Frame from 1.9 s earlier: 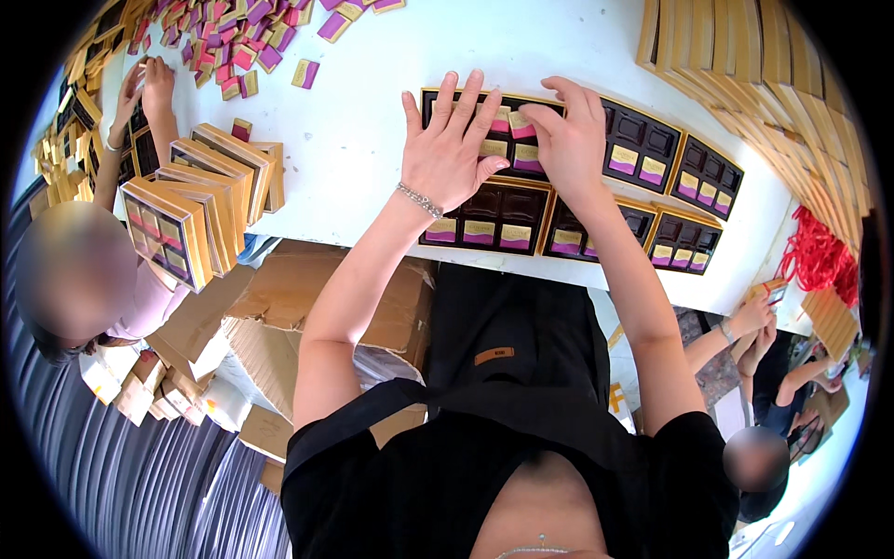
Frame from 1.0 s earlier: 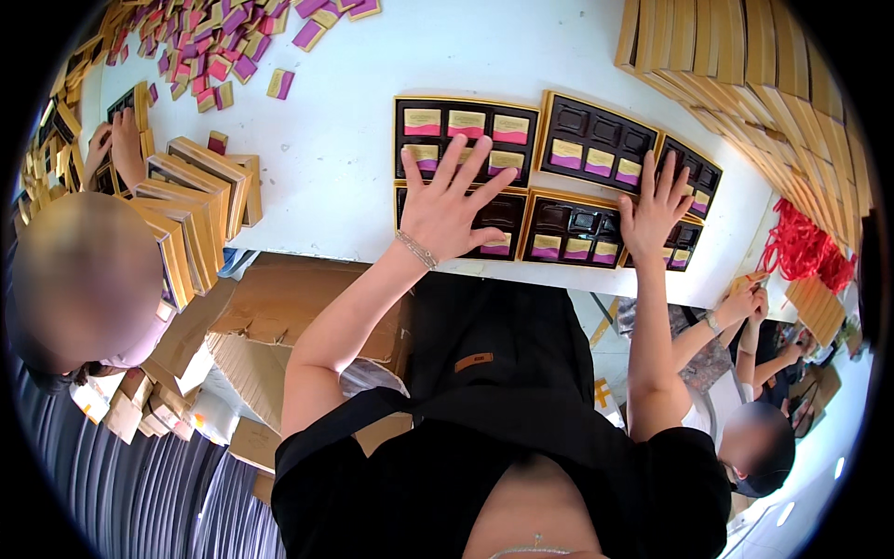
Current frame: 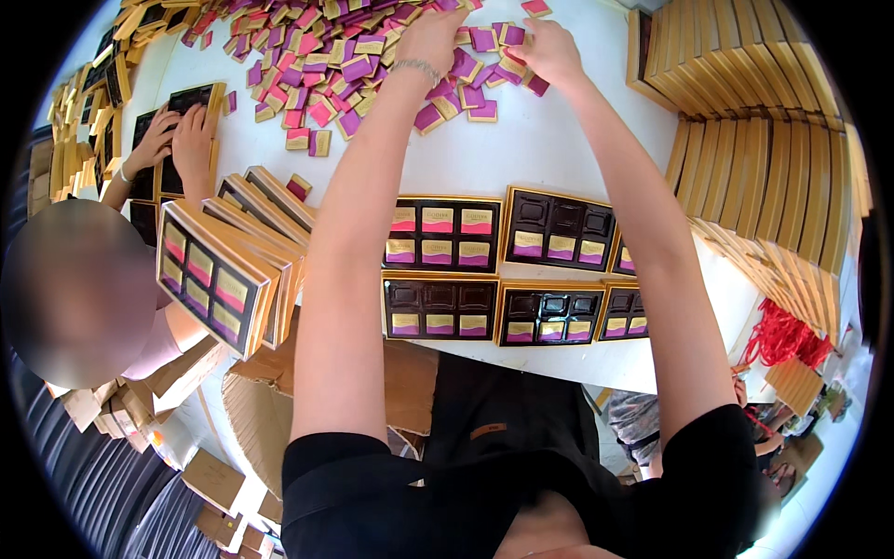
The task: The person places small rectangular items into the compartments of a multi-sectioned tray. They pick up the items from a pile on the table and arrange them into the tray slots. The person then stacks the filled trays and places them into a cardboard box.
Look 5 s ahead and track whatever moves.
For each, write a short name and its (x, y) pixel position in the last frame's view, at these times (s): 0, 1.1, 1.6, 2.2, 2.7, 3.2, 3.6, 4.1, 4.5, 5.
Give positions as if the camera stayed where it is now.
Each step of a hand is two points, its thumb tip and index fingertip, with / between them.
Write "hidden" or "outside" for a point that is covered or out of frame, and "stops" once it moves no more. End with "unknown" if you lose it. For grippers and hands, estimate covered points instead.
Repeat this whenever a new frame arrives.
pink and gold packet: hidden hidden hidden hidden (596, 119) (608, 138) (646, 235) (635, 233) hidden hidden
left hand: (442, 39)/(457, 19) (554, 214)/(560, 197) (567, 282)/(565, 220) (527, 52)/(523, 39) (547, 53)/(540, 46) (521, 49)/(517, 44) (506, 210)/(505, 187) (528, 199)/(554, 197) (520, 272)/(535, 216) (484, 96)/(461, 54)
right hand: (514, 47)/(519, 31) (590, 237)/(610, 213) (587, 226)/(591, 206) (556, 92)/(559, 82) (584, 115)/(577, 98) (592, 150)/(587, 130) (638, 244)/(638, 227) (634, 244)/(628, 226) (603, 272)/(625, 225) (530, 105)/(523, 72)

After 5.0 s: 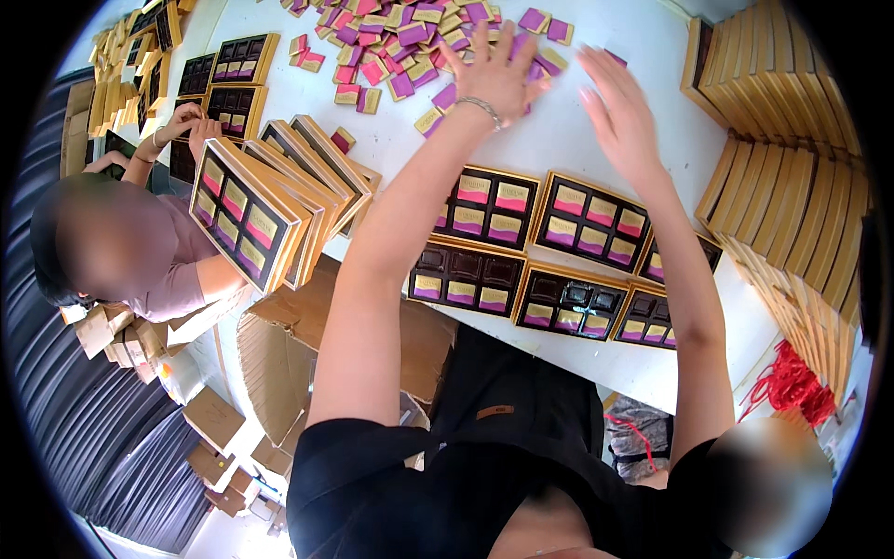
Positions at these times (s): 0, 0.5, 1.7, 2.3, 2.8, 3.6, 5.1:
pink and gold packet: hidden hidden (467, 224) (463, 259) stops
left hand: (538, 77)/(519, 33) (456, 6)/outside (415, 255)/(407, 252) (428, 249)/(422, 241) (437, 251)/(421, 236) (459, 63)/(445, 50) (510, 317)/(504, 260)
right hand: (583, 92)/(579, 59) (490, 40)/(486, 11) (477, 231)/(473, 203) (476, 286)/(474, 258) (491, 88)/(481, 64) (525, 267)/(512, 249) (521, 330)/(541, 274)

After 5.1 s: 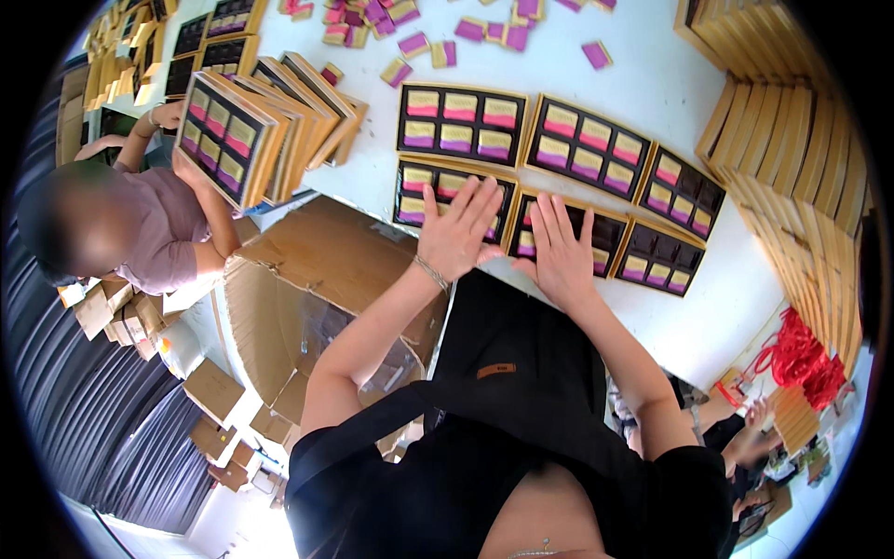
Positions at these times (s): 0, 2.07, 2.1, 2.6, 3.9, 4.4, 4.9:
left hand: (503, 253)/(495, 191) (566, 230)/(574, 210) (564, 231)/(571, 208) (553, 273)/(574, 221) outside (549, 7)/outside (636, 255)/(647, 238)
right hand: (515, 267)/(535, 206) (605, 234)/(603, 217) (606, 235)/(605, 216) (567, 278)/(594, 226) outside (607, 5)/(611, 4) (664, 251)/(679, 240)

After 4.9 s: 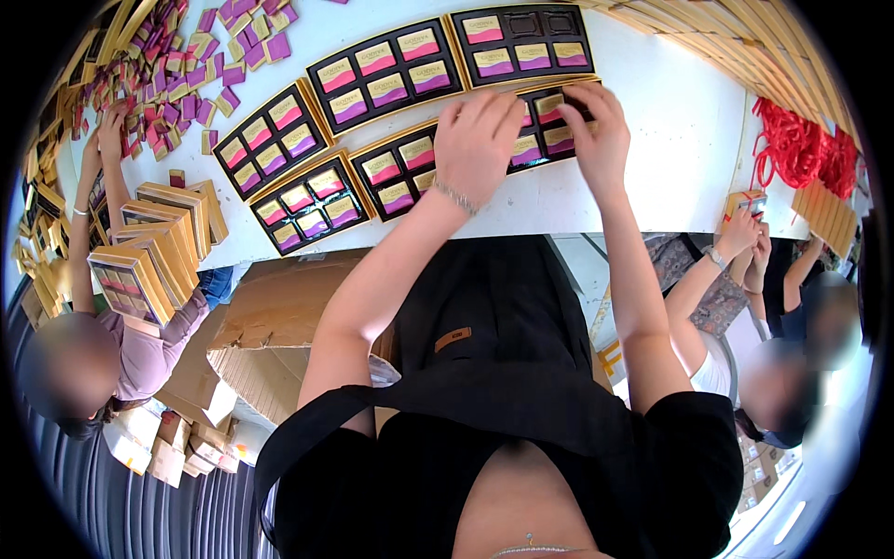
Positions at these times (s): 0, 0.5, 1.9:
left hand: (522, 136)/(520, 112) (516, 125)/(480, 46) (456, 173)/(430, 138)
right hand: (557, 113)/(565, 92) (541, 130)/(556, 83) (578, 85)/(588, 80)

